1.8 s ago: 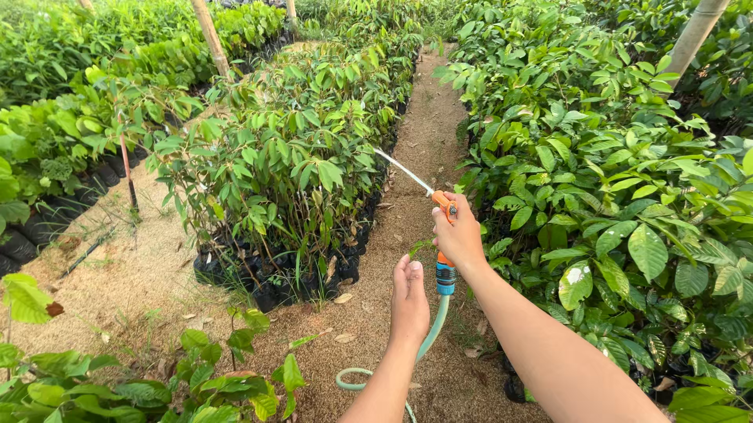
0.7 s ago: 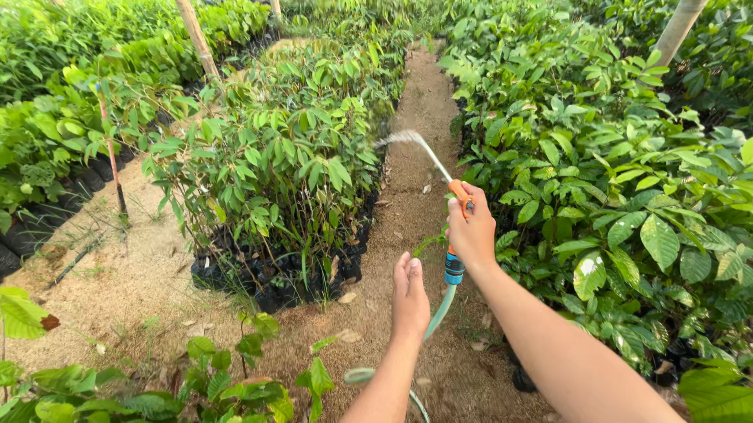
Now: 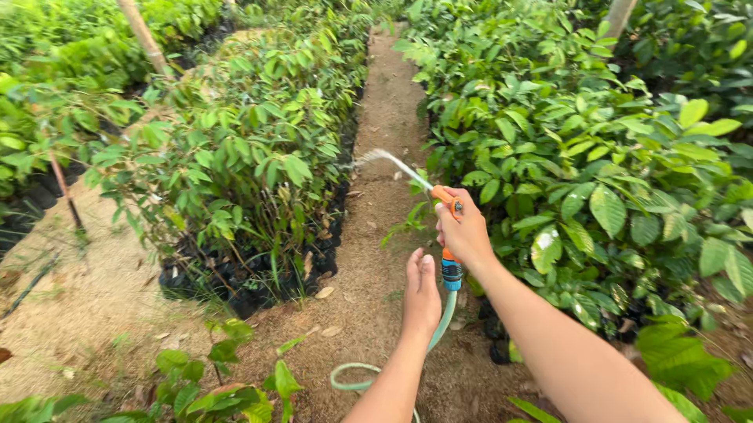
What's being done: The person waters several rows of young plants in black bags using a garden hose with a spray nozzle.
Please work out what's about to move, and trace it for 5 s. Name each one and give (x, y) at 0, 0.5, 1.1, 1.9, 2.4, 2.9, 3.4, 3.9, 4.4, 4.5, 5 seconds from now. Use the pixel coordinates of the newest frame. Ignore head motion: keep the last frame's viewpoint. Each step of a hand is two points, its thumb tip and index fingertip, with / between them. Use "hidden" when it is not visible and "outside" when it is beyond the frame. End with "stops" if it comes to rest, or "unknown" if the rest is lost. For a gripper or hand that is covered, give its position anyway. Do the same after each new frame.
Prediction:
orange spray nozzle on green garden hose: (449, 228) (482, 235) (470, 231) (451, 231) (476, 187) (490, 232) (484, 230) (508, 219) (535, 209) (536, 217) (504, 229)
left hand: (426, 260)/(421, 250) (455, 258)/(447, 248) (435, 266)/(426, 256) (451, 290)/(446, 289) (438, 237)/(411, 229) (497, 270)/(473, 247) (500, 260)/(470, 242) (515, 246)/(477, 226) (494, 266)/(485, 269) (501, 267)/(489, 297) (469, 274)/(446, 274)
right hand: (436, 207)/(437, 193) (464, 216)/(460, 204) (454, 210)/(450, 201) (441, 218)/(443, 203) (462, 199)/(455, 199) (468, 243)/(464, 243) (467, 239)/(466, 240) (487, 232)/(484, 231) (516, 219)/(512, 224) (515, 221)/(511, 228) (482, 240)/(468, 250)

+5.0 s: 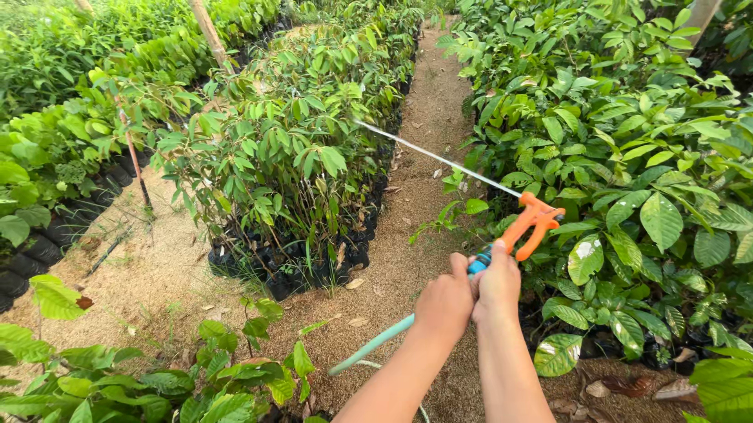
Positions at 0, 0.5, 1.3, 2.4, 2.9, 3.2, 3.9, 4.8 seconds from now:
orange spray nozzle on green garden hose: (525, 230) (555, 226) (551, 212) (544, 219) (513, 211) (490, 209) (469, 205) (463, 202)
left hand: (482, 273)/(459, 271) (533, 283)/(506, 229) (502, 245)/(508, 243) (560, 311)/(538, 261) (544, 303)/(513, 257) (545, 301)/(504, 252) (529, 297)/(488, 251) (520, 298)/(480, 251)
right hand: (502, 240)/(487, 250) (517, 243)/(502, 237) (522, 241)/(538, 231) (513, 236)/(527, 221) (499, 244)/(512, 233) (486, 243)/(493, 224) (469, 240)/(477, 219) (461, 239)/(471, 220)

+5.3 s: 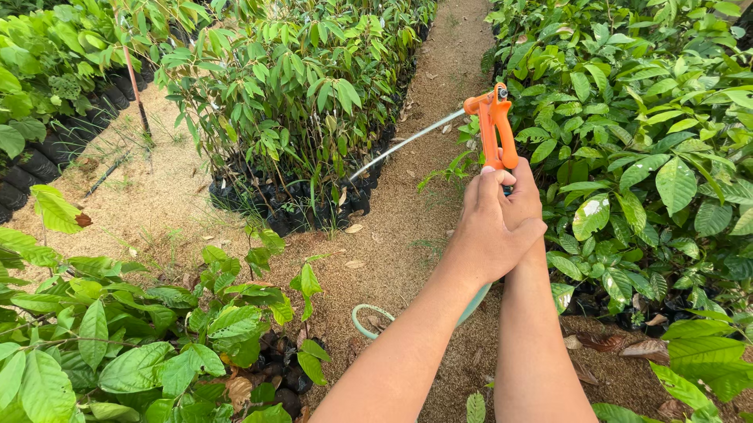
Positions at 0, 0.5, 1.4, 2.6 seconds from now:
orange spray nozzle on green garden hose: (497, 132) (509, 130) (492, 123) (474, 47)
left hand: (539, 226)/(507, 180) (544, 229)/(515, 179) (530, 223)/(502, 177) (504, 151)/(454, 73)
right hand: (485, 172)/(496, 156) (495, 171)/(505, 158) (480, 165)/(487, 151) (467, 96)/(484, 73)

